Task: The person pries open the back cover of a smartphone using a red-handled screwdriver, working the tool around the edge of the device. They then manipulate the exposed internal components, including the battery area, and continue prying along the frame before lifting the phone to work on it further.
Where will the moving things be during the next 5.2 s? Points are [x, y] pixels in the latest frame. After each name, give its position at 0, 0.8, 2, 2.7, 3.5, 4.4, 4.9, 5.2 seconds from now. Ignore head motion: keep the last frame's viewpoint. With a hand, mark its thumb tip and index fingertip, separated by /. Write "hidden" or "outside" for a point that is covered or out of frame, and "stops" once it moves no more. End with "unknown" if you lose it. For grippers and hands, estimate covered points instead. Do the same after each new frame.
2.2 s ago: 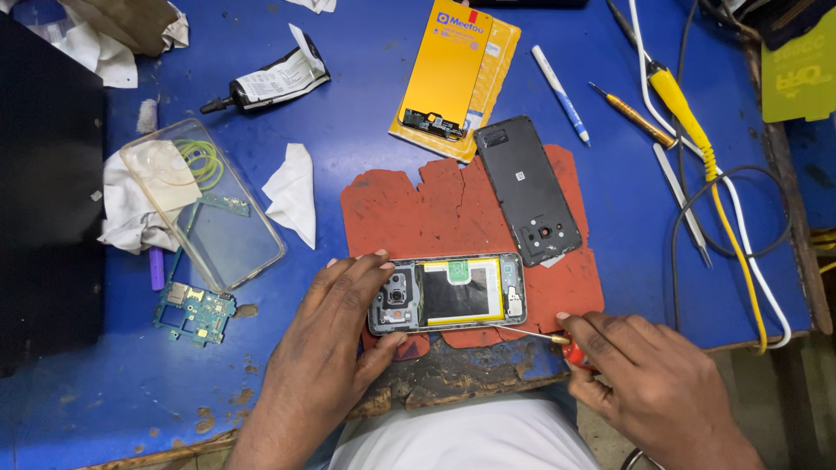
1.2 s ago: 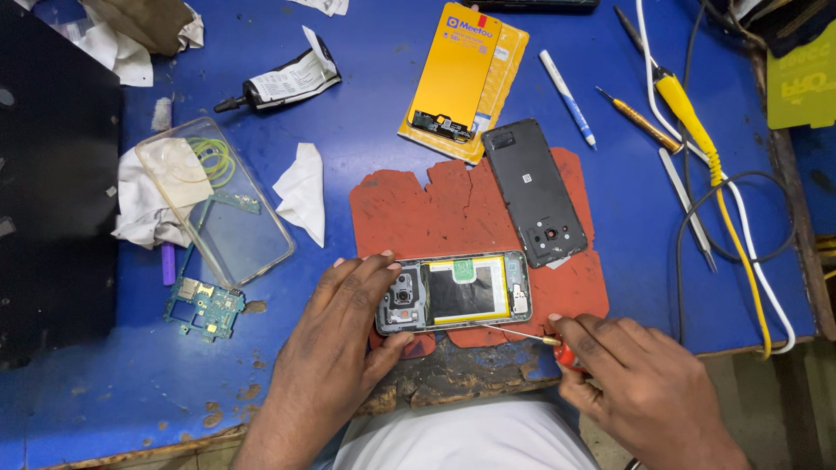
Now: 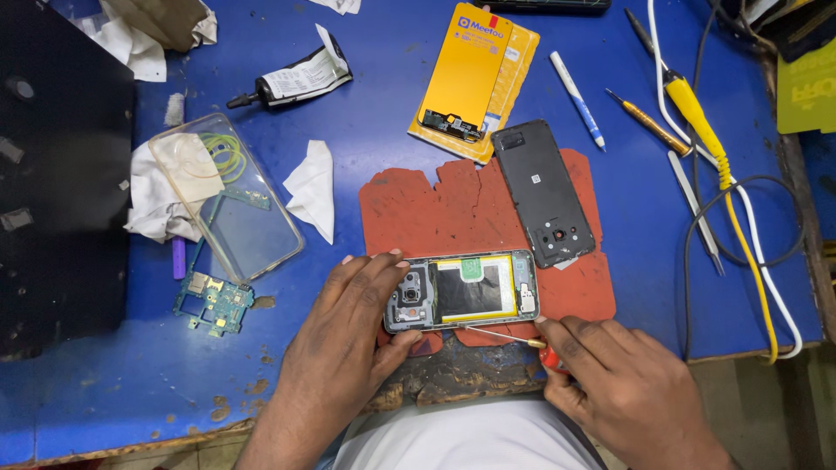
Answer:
red-handled electric screwdriver: [551, 356] [545, 356] [536, 355] [532, 355] [528, 355] [522, 355] [523, 355] [531, 351]
left hand: [419, 339]/[398, 266] [418, 341]/[398, 263] [420, 342]/[400, 263] [420, 343]/[401, 262] [423, 342]/[400, 260] [400, 343]/[388, 262] [401, 344]/[387, 264] [402, 351]/[400, 276]
right hand: [549, 373]/[551, 323] [543, 380]/[545, 321] [534, 373]/[535, 319] [528, 374]/[529, 320] [525, 377]/[527, 317] [520, 372]/[516, 321] [520, 375]/[514, 320] [531, 382]/[522, 315]

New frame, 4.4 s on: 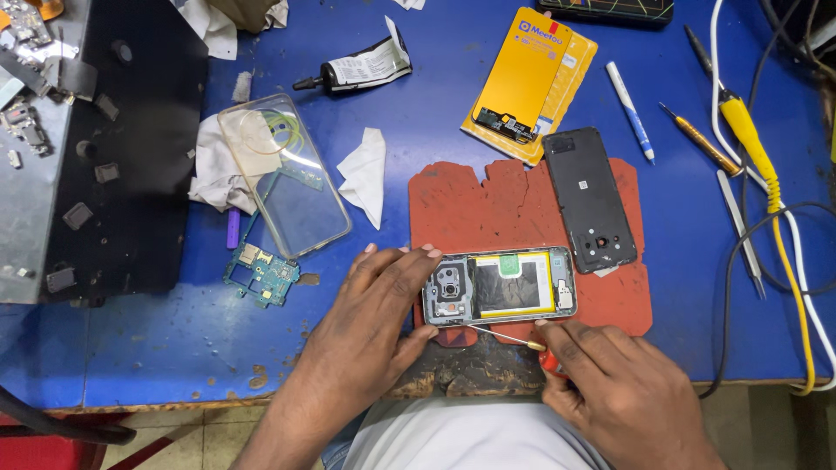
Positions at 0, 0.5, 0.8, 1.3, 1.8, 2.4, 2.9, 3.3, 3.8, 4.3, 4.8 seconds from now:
red-handled electric screwdriver: [551, 359] [552, 359] [559, 356] [507, 460] [568, 392] [649, 301] [642, 304] [644, 301] [637, 300] [624, 350] [637, 354]
left hand: [433, 334]/[432, 252] [434, 335]/[430, 254] [436, 341]/[444, 267] [379, 399]/[364, 406] [353, 409]/[358, 405] [278, 280]/[287, 249] [359, 310]/[365, 280] [459, 337]/[441, 247] [439, 314]/[442, 226] [443, 315]/[436, 226] [442, 320]/[436, 238]
right hand: [547, 376]/[548, 324] [546, 379]/[547, 323] [557, 387]/[554, 319] outside/[506, 459] [556, 464]/[537, 433] [669, 370]/[629, 269] [639, 379]/[632, 256] [644, 378]/[627, 256] [662, 348]/[619, 262] [616, 374]/[624, 319] [639, 380]/[637, 326]

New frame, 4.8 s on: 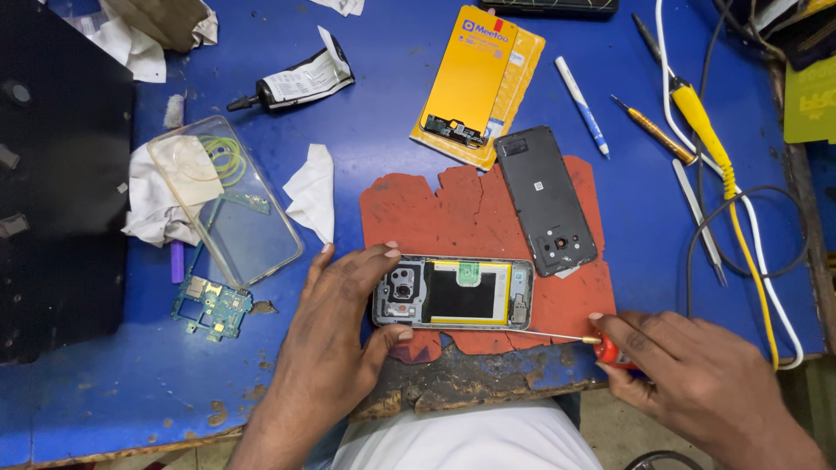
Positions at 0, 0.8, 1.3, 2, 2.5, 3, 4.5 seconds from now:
opened smartphone with exposed battery: [453, 292] [455, 293] [452, 292] [453, 293] [453, 294] [451, 294] [424, 283]
red-handled electric screwdriver: [607, 349] [584, 349] [564, 349] [514, 349] [504, 354] [491, 359] [526, 389]
left hand: [407, 335]/[391, 254] [408, 334]/[394, 258] [411, 335]/[392, 252] [388, 335]/[385, 245] [388, 336]/[385, 244] [375, 340]/[383, 246] [423, 372]/[377, 316]
right hand: [611, 373]/[605, 321] [579, 364]/[576, 317] [563, 366]/[558, 314] [515, 368]/[511, 315] [504, 373]/[502, 322] [496, 370]/[493, 325] [529, 403]/[527, 352]

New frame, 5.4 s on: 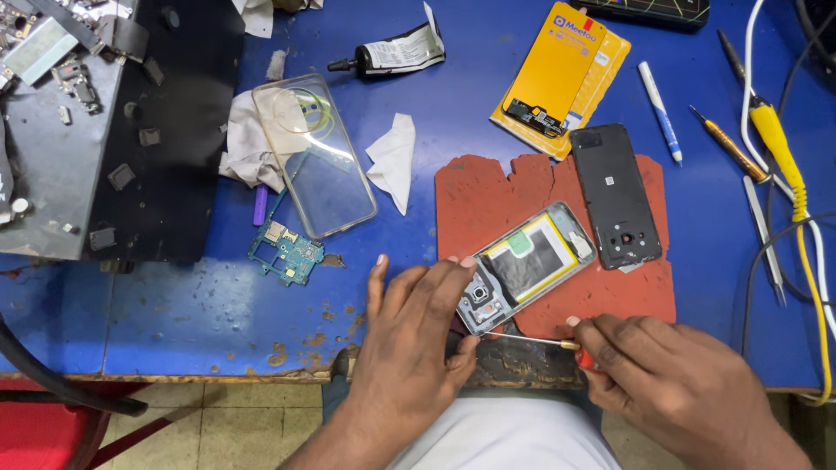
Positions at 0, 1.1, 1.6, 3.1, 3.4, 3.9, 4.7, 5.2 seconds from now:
opened smartphone with exposed battery: [520, 269] [536, 284] [524, 274] [503, 264] stops
red-handled electric screwdriver: [587, 355] [579, 375] [561, 411] [568, 409] [567, 409] [565, 406] [558, 404] [546, 397]
left hand: [470, 346]/[465, 263] [467, 344]/[479, 263] [471, 350]/[459, 274] [487, 353]/[446, 299] stops
right hand: [591, 373]/[585, 323] [588, 389]/[573, 338] [557, 426]/[565, 374] [564, 421]/[575, 371] [560, 426]/[571, 374] [564, 424]/[572, 371] [556, 419]/[563, 365] [545, 418]/[553, 358]

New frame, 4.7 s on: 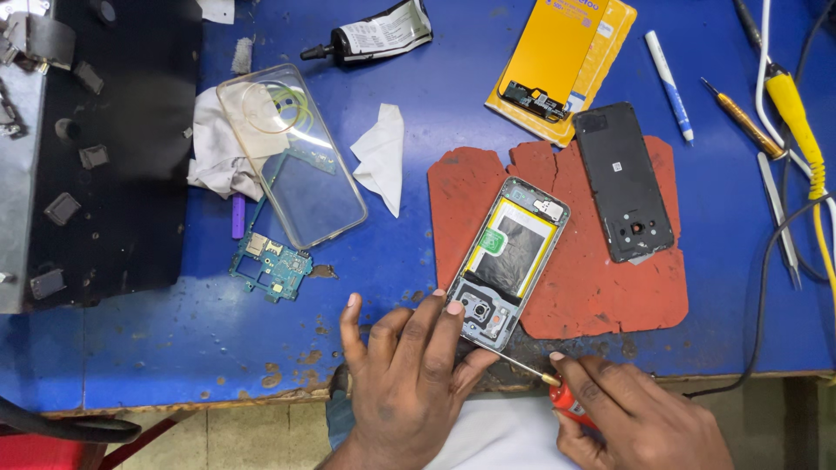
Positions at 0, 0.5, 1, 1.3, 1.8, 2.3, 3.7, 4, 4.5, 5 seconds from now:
opened smartphone with exposed battery: [507, 264] [508, 264] [507, 264] [504, 265] [506, 267] [505, 270] [476, 290] stops
red-handled electric screwdriver: [566, 397] [553, 391] [539, 387] [535, 382] [602, 357] [654, 357] [631, 362] [634, 360] [633, 363] [609, 383]
left hand: [495, 354]/[452, 306] [493, 356]/[453, 306] [492, 355]/[455, 306] [495, 355]/[453, 304] [494, 366]/[463, 312] [473, 326]/[543, 239] [485, 335]/[471, 236] stops
right hand: [564, 412]/[569, 358] [553, 412]/[559, 351] [540, 403]/[545, 344] [537, 405]/[542, 339] [588, 384]/[599, 326] [637, 375]/[655, 320] [632, 381]/[625, 328] [634, 382]/[629, 328] [636, 379]/[629, 328] [622, 393]/[609, 345]

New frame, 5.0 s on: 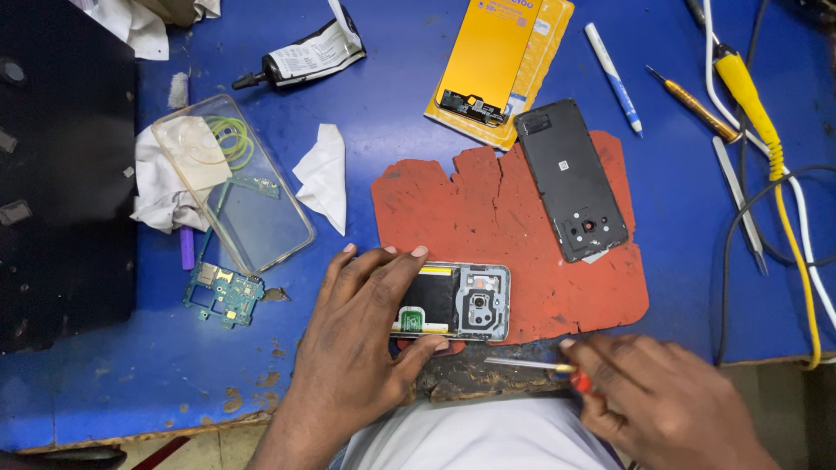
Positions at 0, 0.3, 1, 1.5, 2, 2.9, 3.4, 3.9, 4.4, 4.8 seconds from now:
red-handled electric screwdriver: [583, 380] [582, 361] [583, 362] [583, 362] [580, 361] [573, 357] [563, 357] [562, 357] [563, 356] [556, 356]
right hand: [597, 389]/[581, 342] [587, 381]/[578, 328] [588, 382]/[578, 326] [590, 380]/[579, 327] [587, 378]/[575, 326] [578, 374]/[567, 320] [573, 369]/[555, 320] [569, 372]/[556, 320] [569, 371]/[561, 319] [561, 376]/[555, 319]

